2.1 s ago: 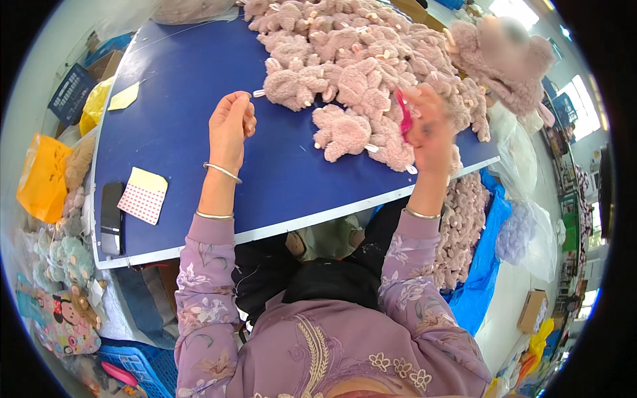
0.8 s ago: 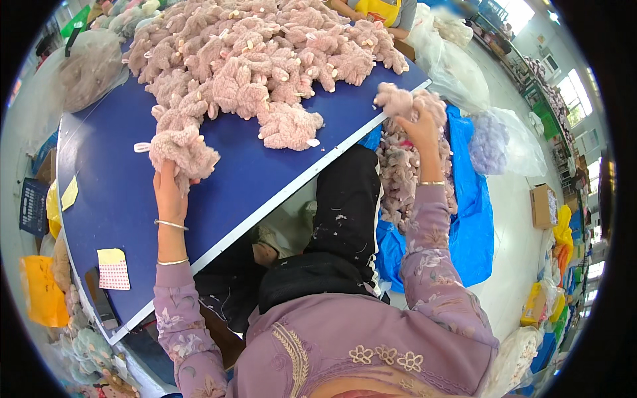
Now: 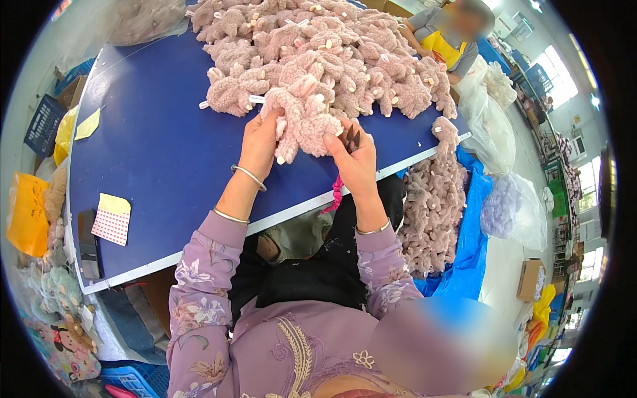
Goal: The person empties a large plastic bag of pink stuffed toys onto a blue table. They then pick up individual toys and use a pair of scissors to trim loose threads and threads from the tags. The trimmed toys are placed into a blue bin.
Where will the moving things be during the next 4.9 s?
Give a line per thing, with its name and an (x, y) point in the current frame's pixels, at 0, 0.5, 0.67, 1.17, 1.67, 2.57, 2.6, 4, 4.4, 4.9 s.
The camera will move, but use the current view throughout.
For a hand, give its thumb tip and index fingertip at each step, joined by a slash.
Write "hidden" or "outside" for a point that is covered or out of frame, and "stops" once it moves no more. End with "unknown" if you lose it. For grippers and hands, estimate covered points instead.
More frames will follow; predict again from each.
thread snips with pink cord: (352, 139) (370, 141) (378, 141) (428, 146) (453, 149) (388, 146) (381, 145) (374, 107) (364, 104) (351, 101)
pink plush toy: (445, 133) (445, 133) (445, 133) (435, 137) (428, 139) hidden hidden hidden hidden hidden
pink plush toy: (302, 119) (307, 128) (295, 121) (457, 145) hidden hidden hidden hidden hidden hidden
pink plush toy: (342, 134) (342, 134) (342, 134) (342, 134) (342, 134) (327, 141) (325, 139) hidden hidden hidden
pink plush toy: hidden hidden hidden hidden hidden hidden hidden (276, 96) (288, 115) (294, 120)
left hand: (278, 109)/(288, 111) (276, 107)/(288, 113) (269, 106)/(282, 108) (270, 111)/(289, 123) (296, 116)/(304, 126) (316, 130)/(319, 123) (310, 124)/(315, 121) (279, 108)/(270, 93) (267, 112)/(284, 108) (286, 122)/(290, 110)
right hand: (325, 140)/(331, 122) (350, 134)/(343, 140) (355, 136)/(350, 137) (478, 166)/(467, 151) (444, 147)/(452, 143) (373, 145)/(369, 139) (364, 144)/(360, 138) (383, 76)/(372, 77) (306, 112)/(309, 95) (342, 95)/(331, 98)

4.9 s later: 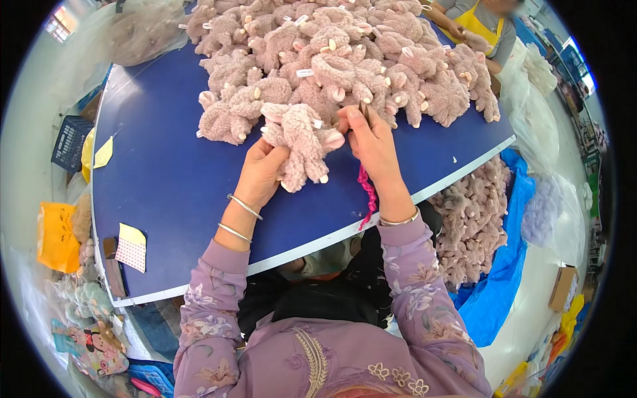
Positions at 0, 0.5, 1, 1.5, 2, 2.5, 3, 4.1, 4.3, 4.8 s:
thread snips with pink cord: (364, 115) (372, 112) (343, 141) (350, 132) (352, 128) (452, 123) (401, 121) (395, 123) (397, 125) (446, 111)
pink plush toy: (300, 142) (301, 127) (277, 118) (282, 118) (297, 124) (582, 122) hidden hidden hidden hidden
left hand: (289, 147)/(295, 129) (268, 122)/(276, 114) (264, 123)/(262, 110) (269, 127)/(259, 128) (289, 139)/(275, 136) (264, 128)/(272, 123) (269, 130)/(279, 130) (281, 132)/(293, 139) (282, 132)/(296, 138) (292, 136)/(302, 144)
right hand: (351, 110)/(340, 113) (347, 118)/(344, 119) (307, 152)/(322, 138) (320, 134)/(325, 122) (325, 129)/(325, 129) (467, 100)/(453, 82) (381, 126)/(377, 135) (373, 134)/(368, 143) (376, 135)/(368, 145) (423, 104)/(413, 111)

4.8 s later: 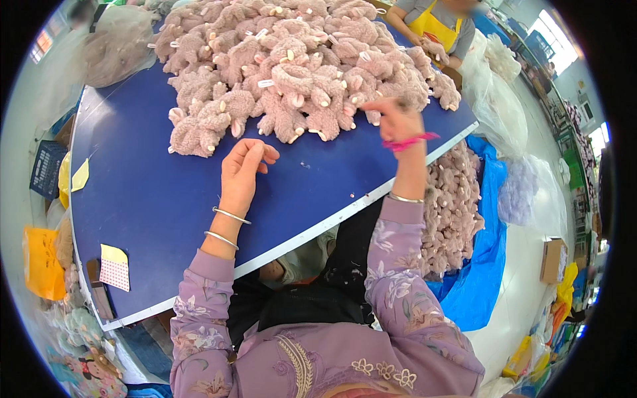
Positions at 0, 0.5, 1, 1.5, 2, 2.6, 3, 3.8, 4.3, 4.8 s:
thread snips with pink cord: (403, 105) (351, 112) (317, 136) (314, 130) (435, 117) (298, 133) (335, 117) (329, 108) (306, 125) (303, 130)
pink plush toy: (329, 117) (306, 112) (256, 144) (265, 147) (489, 73) hidden hidden hidden hidden hidden
pink plush toy: (197, 129) (197, 129) (197, 129) (197, 129) (201, 124) (253, 143) (280, 146) hidden hidden hidden
pink plush toy: (239, 105) (239, 105) (239, 105) (239, 105) (239, 105) (239, 105) (239, 105) (228, 123) (229, 130) (232, 129)
left hand: (258, 144)/(268, 151) (270, 149)/(277, 148) (263, 147)/(262, 134) (268, 145)/(273, 140) (208, 132)/(181, 113) (240, 148)/(252, 144) (237, 138)/(251, 136) (236, 141)/(233, 136) (225, 153)/(212, 133) (226, 144)/(239, 146)
right hand: (380, 102)/(372, 109) (331, 123)/(330, 120) (297, 139)/(298, 137) (295, 137)/(294, 131) (459, 102)/(432, 84) (276, 140)/(274, 130) (315, 113)/(312, 115) (309, 114)/(306, 121) (287, 133)/(291, 144) (282, 138)/(285, 148)

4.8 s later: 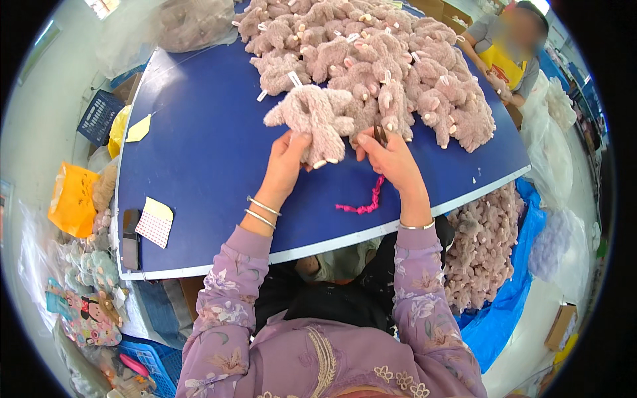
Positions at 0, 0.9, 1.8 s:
thread snips with pink cord: (380, 136) (357, 156) hidden
pink plush toy: (313, 119) (338, 125) (437, 111)
left hand: (305, 132)/(316, 137) (336, 153)/(339, 140) (315, 133)/(329, 135)
right hand: (360, 139)/(360, 149) (337, 156)/(332, 150) (479, 123)/(453, 99)

